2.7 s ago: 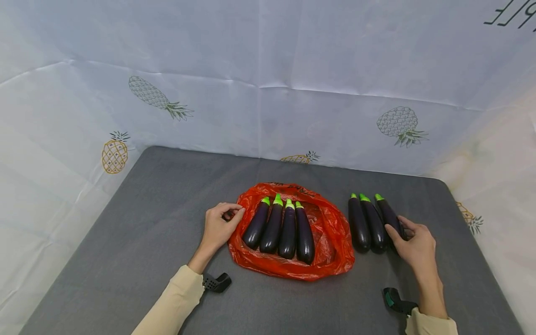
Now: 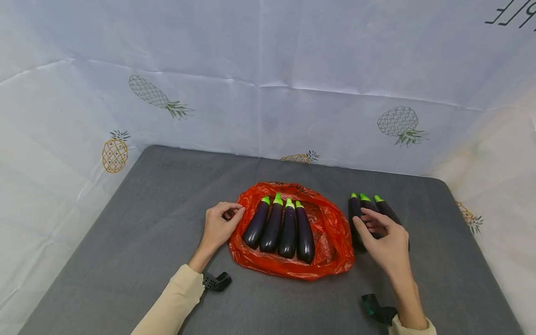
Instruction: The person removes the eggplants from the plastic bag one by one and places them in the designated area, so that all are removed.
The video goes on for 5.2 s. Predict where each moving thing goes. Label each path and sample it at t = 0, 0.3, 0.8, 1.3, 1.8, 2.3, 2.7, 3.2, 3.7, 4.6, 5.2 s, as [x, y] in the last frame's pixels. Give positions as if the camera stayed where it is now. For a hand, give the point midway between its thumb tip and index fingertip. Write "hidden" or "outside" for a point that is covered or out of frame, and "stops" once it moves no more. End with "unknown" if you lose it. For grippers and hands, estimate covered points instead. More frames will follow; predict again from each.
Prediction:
dark purple eggplant: [304, 233] [304, 233] [304, 233] [304, 233] [304, 233] [304, 233] [304, 233] [304, 233] [305, 229] [308, 227] [311, 224]
right hand: [360, 218] [351, 220] [331, 225] [316, 230] [308, 234] [305, 232] [304, 233] [305, 234] [307, 233] [309, 230] [314, 228]

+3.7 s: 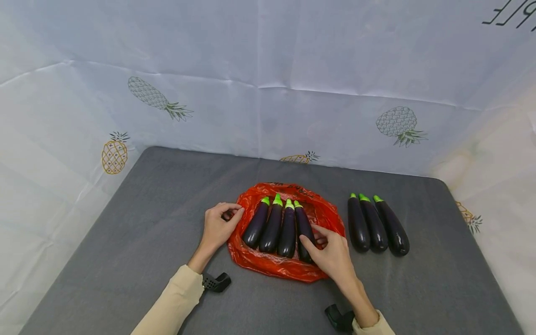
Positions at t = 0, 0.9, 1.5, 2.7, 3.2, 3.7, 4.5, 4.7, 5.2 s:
dark purple eggplant: [304, 230] [307, 228] [311, 225] [340, 212] [357, 207] [373, 206] [402, 209] [406, 210] [410, 216]
right hand: [306, 234] [309, 231] [313, 228] [345, 216] [364, 212] [381, 210] [414, 211] [418, 212] [423, 218]

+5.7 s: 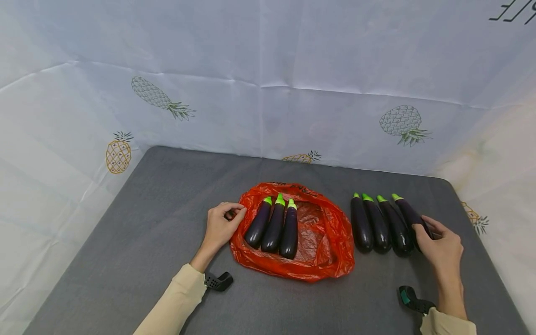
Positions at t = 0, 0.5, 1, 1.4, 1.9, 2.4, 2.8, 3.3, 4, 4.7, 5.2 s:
right hand: [426, 223] [424, 223] [421, 225] [421, 225] [424, 225] [422, 220] [407, 212] [388, 210] [366, 211] [340, 216] [320, 220]

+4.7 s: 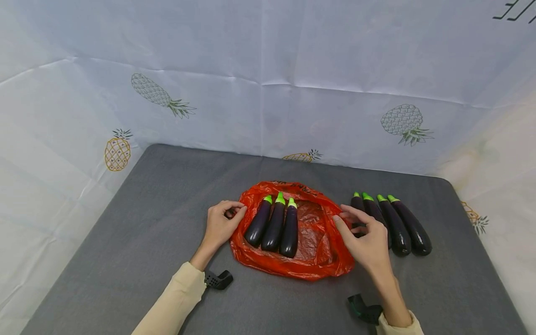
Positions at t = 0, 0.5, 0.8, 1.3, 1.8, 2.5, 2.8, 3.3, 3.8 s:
dark purple eggplant: [290, 229] [290, 229] [290, 229] [290, 229] [290, 228] [294, 227] [295, 224] [297, 222] [301, 220]
right hand: [340, 215] [320, 219] [303, 226] [293, 231] [292, 232] [296, 232] [297, 230] [299, 228] [303, 225]

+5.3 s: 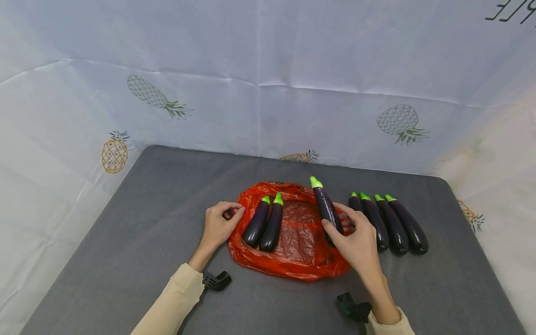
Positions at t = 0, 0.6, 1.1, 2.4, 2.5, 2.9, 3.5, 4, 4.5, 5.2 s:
dark purple eggplant: [327, 209] [338, 207] [352, 204] [418, 206] [421, 208] [427, 211] [424, 215] [423, 218] [422, 218] [425, 223]
right hand: [330, 215] [343, 213] [358, 210] [429, 211] [433, 213] [440, 214] [437, 217] stops

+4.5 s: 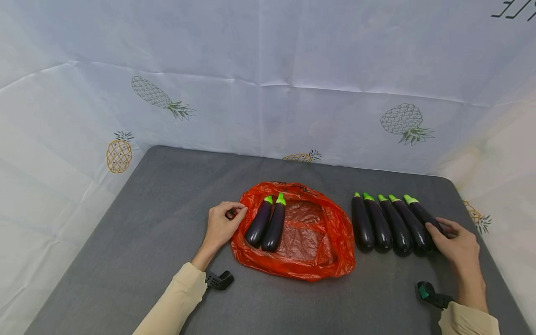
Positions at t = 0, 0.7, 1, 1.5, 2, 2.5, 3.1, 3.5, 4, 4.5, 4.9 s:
right hand: [442, 223] [444, 222] [445, 219] [440, 211] [426, 203] [394, 202] [369, 204] [343, 207] [314, 211] [289, 218] [281, 221]

